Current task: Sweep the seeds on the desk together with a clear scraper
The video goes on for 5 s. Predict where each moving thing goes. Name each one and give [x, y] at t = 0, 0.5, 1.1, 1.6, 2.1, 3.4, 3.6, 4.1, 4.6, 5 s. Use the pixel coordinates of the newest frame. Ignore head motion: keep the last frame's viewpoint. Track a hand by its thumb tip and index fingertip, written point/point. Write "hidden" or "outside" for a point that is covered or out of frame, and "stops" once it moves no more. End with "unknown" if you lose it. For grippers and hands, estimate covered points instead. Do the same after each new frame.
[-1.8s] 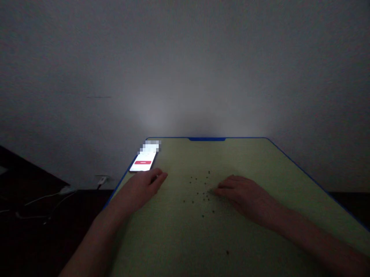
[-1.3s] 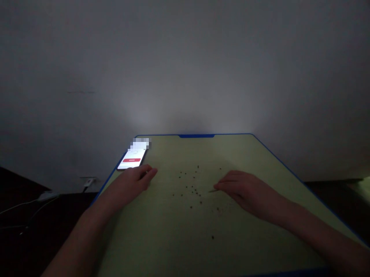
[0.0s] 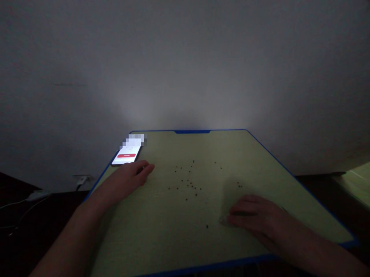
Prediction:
clear plastic scraper: [236, 225] [247, 201] [234, 248] [242, 257] [253, 193] [178, 171] [178, 173] [161, 165] [148, 191] [159, 181]
small dark seeds: [190, 184] [189, 182] [190, 183] [184, 188] [184, 188] [184, 188] [184, 188] [184, 188] [178, 191] [182, 192]
left hand: [153, 168]/[149, 176] [154, 168]/[150, 174] [154, 168]/[149, 177] [155, 168]/[149, 177] [155, 168]/[149, 177] [145, 163]/[141, 175] [141, 160]/[139, 172] [130, 154]/[132, 165] stops
right hand: [240, 224]/[223, 225] [246, 191]/[238, 189] [229, 236]/[221, 241] [238, 247]/[227, 251] [253, 180]/[248, 177] [171, 164]/[169, 162] [172, 166]/[171, 164] [152, 158]/[152, 160] [137, 187]/[135, 192] [151, 173]/[151, 176]

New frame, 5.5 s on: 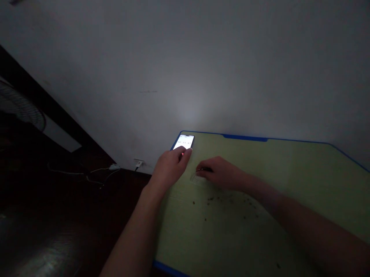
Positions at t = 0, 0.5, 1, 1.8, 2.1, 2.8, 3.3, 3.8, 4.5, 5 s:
clear plastic scraper: [206, 184] [226, 195] [222, 199] [220, 203] [223, 199] [197, 207] [218, 207] [200, 228] [202, 274] [264, 188]
small dark seeds: [230, 203] [227, 204] [222, 210] [222, 213] [224, 212] [206, 215] [209, 218] [249, 202] [244, 201] [244, 201]
right hand: [197, 175]/[196, 177] [218, 185]/[219, 191] [214, 190]/[216, 196] [214, 194]/[215, 200] [217, 189]/[218, 195] [191, 197]/[190, 199] [212, 196]/[211, 199] [191, 219]/[193, 221] [195, 260]/[201, 269] [255, 173]/[255, 177]

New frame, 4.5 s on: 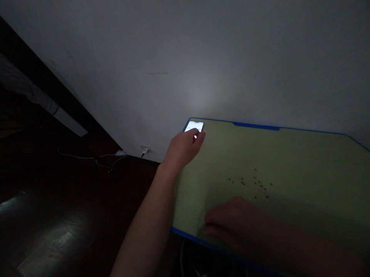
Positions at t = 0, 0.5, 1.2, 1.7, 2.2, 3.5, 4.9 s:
clear plastic scraper: [213, 239] [274, 172] [237, 175] [211, 179] [263, 172] [354, 179] [330, 184]
small dark seeds: [254, 183] [254, 183] [249, 189] [273, 177] [266, 179] [304, 176] [301, 181]
right hand: [207, 228]/[212, 236] [266, 157]/[264, 162] [235, 158]/[233, 157] [210, 163]/[206, 162] [261, 158]/[258, 157] [356, 161]/[342, 159] [338, 167]/[324, 169]

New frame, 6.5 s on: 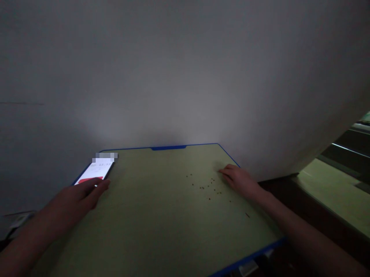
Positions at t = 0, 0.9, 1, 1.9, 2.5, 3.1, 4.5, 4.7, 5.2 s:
clear plastic scraper: [227, 182] [232, 210] [233, 205] [219, 214] [229, 218] [211, 216] outside outside [235, 190]
small dark seeds: [209, 187] [208, 192] [209, 192] [207, 200] [207, 204] [204, 213] [202, 192] stops
left hand: [108, 182]/[108, 191] [109, 184]/[107, 192] [109, 184]/[107, 192] [111, 187]/[107, 195] [109, 188]/[107, 193] [110, 187]/[106, 195] [108, 187]/[109, 197] [108, 188]/[108, 197] [111, 189]/[104, 201]
right hand: [224, 174]/[218, 173] [231, 202]/[224, 199] [230, 196]/[222, 193] [219, 209]/[210, 203] [227, 209]/[222, 202] [209, 206]/[207, 197] outside outside [231, 179]/[229, 178]

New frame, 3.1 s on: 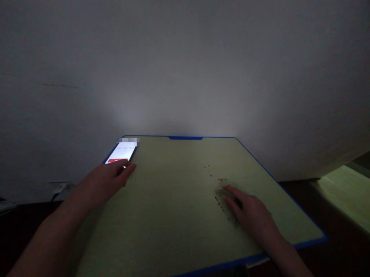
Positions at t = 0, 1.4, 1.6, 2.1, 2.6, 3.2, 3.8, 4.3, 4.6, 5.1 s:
clear plastic scraper: [228, 206] outside outside [253, 185] [215, 171] [209, 160] [229, 185] [238, 185] [221, 188] [249, 212]
small dark seeds: [221, 202] [220, 182] [220, 182] [220, 182] [214, 176] [212, 184] [220, 189] [223, 190] [217, 194] [216, 197]
right hand: [227, 197]/[224, 188] [151, 269]/[151, 267] outside [250, 173]/[247, 173] [213, 163]/[213, 163] [204, 153]/[201, 154] [231, 180]/[220, 183] [234, 176]/[229, 174] [220, 178]/[214, 175] [248, 201]/[241, 196]

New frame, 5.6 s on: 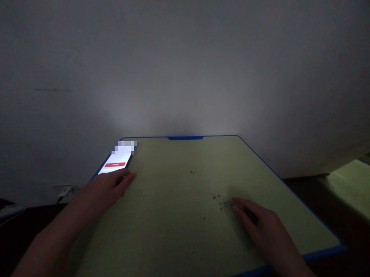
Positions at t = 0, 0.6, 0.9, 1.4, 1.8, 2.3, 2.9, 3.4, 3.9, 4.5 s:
clear plastic scraper: [236, 220] [216, 220] [218, 234] [216, 228] [229, 217] [231, 212] [229, 213] [227, 219] [222, 215] [240, 209]
small dark seeds: [217, 202] [202, 211] [203, 208] [201, 209] [202, 207] [200, 207] [201, 208] [201, 208] [198, 206] [195, 206]
right hand: [236, 208]/[230, 201] [217, 210]/[211, 202] [218, 219]/[212, 212] [217, 212]/[212, 206] [228, 204]/[222, 200] [231, 196]/[225, 193] [227, 197]/[221, 195] [225, 199]/[218, 196] [218, 196]/[211, 194] [239, 191]/[233, 190]

